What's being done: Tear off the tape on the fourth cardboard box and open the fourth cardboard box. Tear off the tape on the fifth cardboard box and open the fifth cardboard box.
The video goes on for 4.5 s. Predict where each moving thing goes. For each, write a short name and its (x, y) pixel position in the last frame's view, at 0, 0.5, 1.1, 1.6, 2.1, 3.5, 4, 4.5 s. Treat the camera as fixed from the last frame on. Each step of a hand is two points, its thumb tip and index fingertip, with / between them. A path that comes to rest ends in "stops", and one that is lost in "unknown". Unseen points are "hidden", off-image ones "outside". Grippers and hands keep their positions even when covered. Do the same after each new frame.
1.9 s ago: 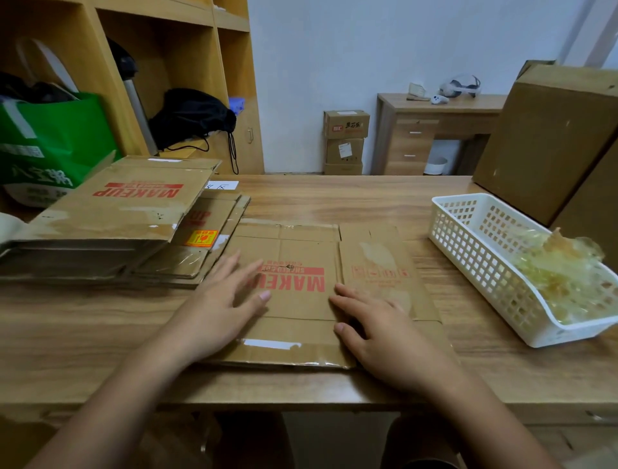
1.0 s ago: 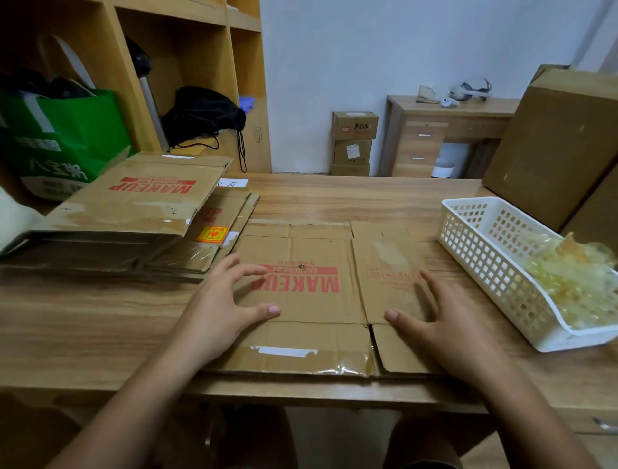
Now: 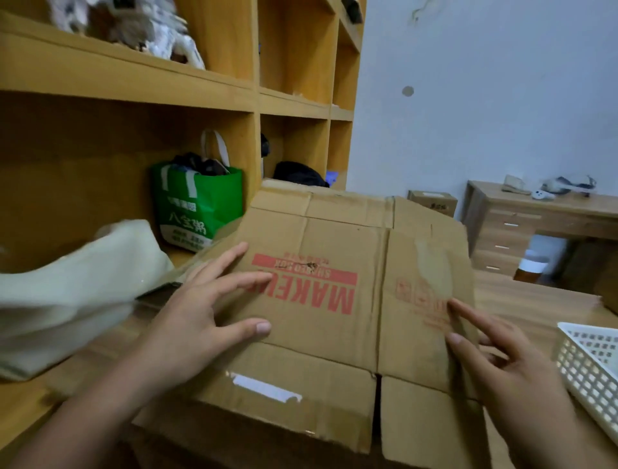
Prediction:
flattened cardboard box with red MAKEUP print: (338, 305) (249, 232) (255, 283) (250, 284) (246, 285) (252, 259) stops
left hand: (267, 333)/(274, 267) (200, 229)/(204, 212) (218, 285)/(217, 268) (226, 283)/(239, 273) (239, 293)/(239, 277) (434, 426)/(439, 409) unknown
right hand: (445, 338)/(447, 301) (312, 240)/(318, 223) (300, 288)/(307, 279) (286, 289)/(281, 272) (273, 297)/(281, 280) (524, 369)/(505, 336) outside unknown

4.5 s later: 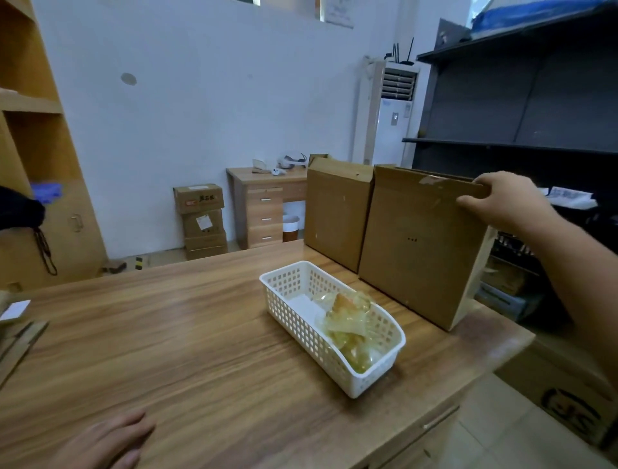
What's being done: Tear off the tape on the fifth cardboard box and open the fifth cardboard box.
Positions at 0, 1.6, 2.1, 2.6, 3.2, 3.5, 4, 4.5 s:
plain brown shallow cardboard box: hidden hidden (176, 243) (105, 397) (131, 404) (114, 420) (122, 418) (125, 413)

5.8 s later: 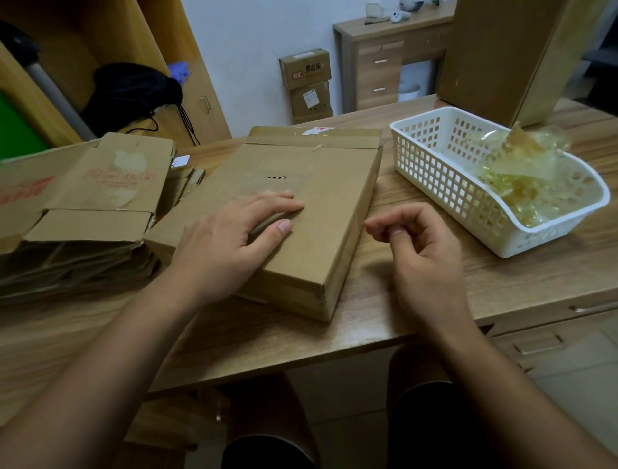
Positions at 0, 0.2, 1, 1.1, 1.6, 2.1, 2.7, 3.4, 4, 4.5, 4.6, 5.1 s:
plain brown shallow cardboard box: (280, 208) (280, 208) (280, 208) (280, 210) (278, 209) (276, 206) (275, 206) (268, 206) (270, 202) (276, 202) (275, 202) (268, 198)
strip of clear yellowish packing tape: hidden hidden hidden hidden (355, 244) (354, 236) (350, 241) (359, 259) (379, 247) (374, 280) (372, 275) (328, 290)
left hand: (285, 217)/(302, 195) (284, 216)/(302, 195) (284, 218)/(302, 196) (285, 217)/(302, 196) (283, 213)/(301, 191) (285, 210)/(300, 189) (281, 203)/(298, 186) (299, 192)/(298, 191) (329, 234)/(328, 184) (338, 233)/(333, 182) (338, 233)/(333, 182) (338, 218)/(323, 177)
right hand: (391, 227)/(378, 221) (385, 225)/(373, 214) (368, 229)/(367, 218) (359, 228)/(363, 215) (367, 255)/(368, 246) (357, 234)/(355, 210) (365, 239)/(360, 236) (365, 259)/(363, 237) (387, 246)/(374, 230) (377, 298)/(368, 276) (375, 300)/(367, 276) (351, 358)/(326, 334)

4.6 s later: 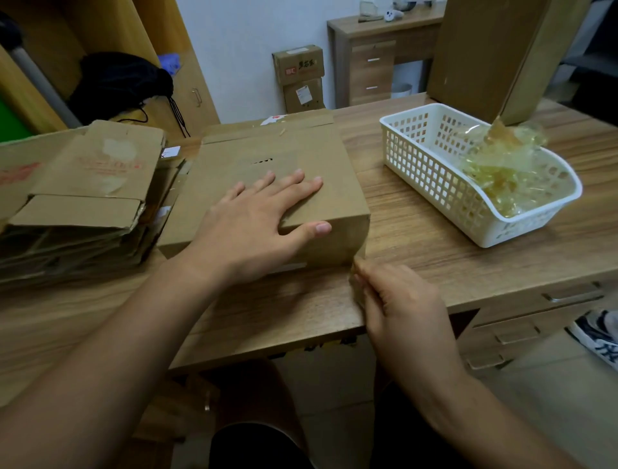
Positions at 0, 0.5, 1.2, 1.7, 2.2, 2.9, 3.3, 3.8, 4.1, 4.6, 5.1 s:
strip of clear yellowish packing tape: (359, 263) (317, 277) (388, 228) (379, 230) (360, 234) (348, 234) (310, 264) (350, 231) (341, 234) (340, 228) (342, 224)
left hand: (327, 220)/(323, 172) (327, 207)/(313, 167) (302, 222)/(304, 175) (307, 219)/(304, 175) (311, 211)/(303, 170) (317, 207)/(304, 169) (327, 202)/(303, 175) (292, 215)/(300, 186) (300, 207)/(303, 180) (305, 204)/(305, 177) (308, 202)/(306, 174)
right hand: (362, 287)/(355, 263) (338, 341)/(314, 319) (404, 217)/(425, 215) (397, 217)/(423, 202) (373, 234)/(360, 210) (353, 248)/(344, 240) (320, 283)/(318, 259) (359, 232)/(359, 231) (351, 229)/(345, 222) (350, 225)/(350, 212) (335, 225)/(345, 211)

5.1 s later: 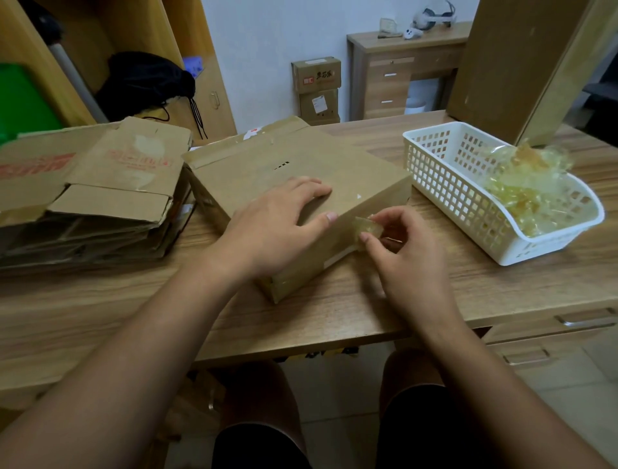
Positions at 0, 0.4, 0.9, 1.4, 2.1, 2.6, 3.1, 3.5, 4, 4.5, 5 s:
plain brown shallow cardboard box: (295, 194) (296, 194) (295, 192) (294, 191) (297, 190) (294, 189) (295, 188) (293, 186) (291, 186) (292, 186) (272, 196)
strip of clear yellowish packing tape: (366, 232) (342, 255) (355, 245) (355, 239) (358, 248) (355, 252) (358, 240) (354, 248) (302, 308) (371, 250) (387, 225)
left hand: (335, 208)/(333, 182) (342, 204)/(338, 182) (344, 200)/(336, 183) (338, 194)/(332, 181) (329, 199)/(351, 193) (328, 192)/(346, 196) (331, 195)/(345, 196) (327, 202)/(342, 190) (334, 196)/(344, 185) (327, 222)/(336, 187) (361, 219)/(346, 186)
right hand: (358, 232)/(370, 220) (344, 264)/(347, 256) (359, 240)/(376, 222) (342, 245)/(366, 213) (365, 255)/(352, 244) (368, 251)/(375, 242) (359, 243)/(364, 230) (364, 243)/(354, 239) (327, 315)/(303, 305) (385, 244)/(385, 234) (370, 237)/(390, 214)

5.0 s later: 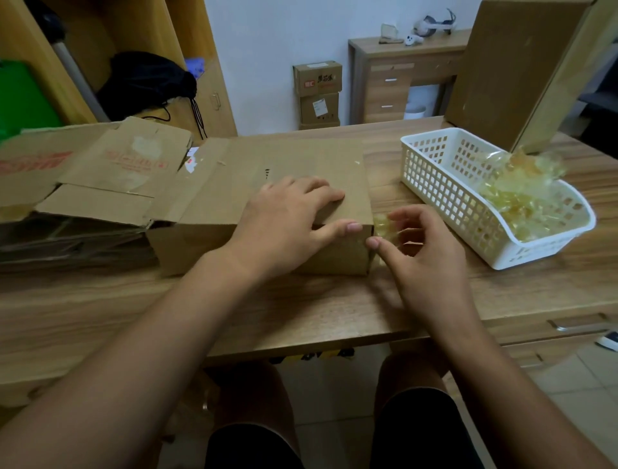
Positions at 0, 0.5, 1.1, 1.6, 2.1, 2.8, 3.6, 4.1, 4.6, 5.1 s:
strip of clear yellowish packing tape: (383, 227) (349, 270) (331, 276) (344, 251) (380, 219) (365, 237) (338, 244) (290, 281) (269, 285) (323, 234)
left hand: (357, 221)/(344, 189) (344, 210)/(339, 181) (351, 213)/(336, 187) (346, 214)/(336, 187) (294, 224)/(322, 195) (300, 219)/(322, 188) (300, 210)/(326, 187) (301, 212)/(325, 189) stops
right hand: (366, 239)/(386, 217) (359, 277)/(357, 265) (339, 274)/(347, 262) (330, 267)/(350, 240) (389, 224)/(398, 216) (370, 238)/(366, 230) (335, 251)/(347, 222) (296, 287)/(292, 273) (279, 292)/(276, 284) (326, 247)/(346, 201)

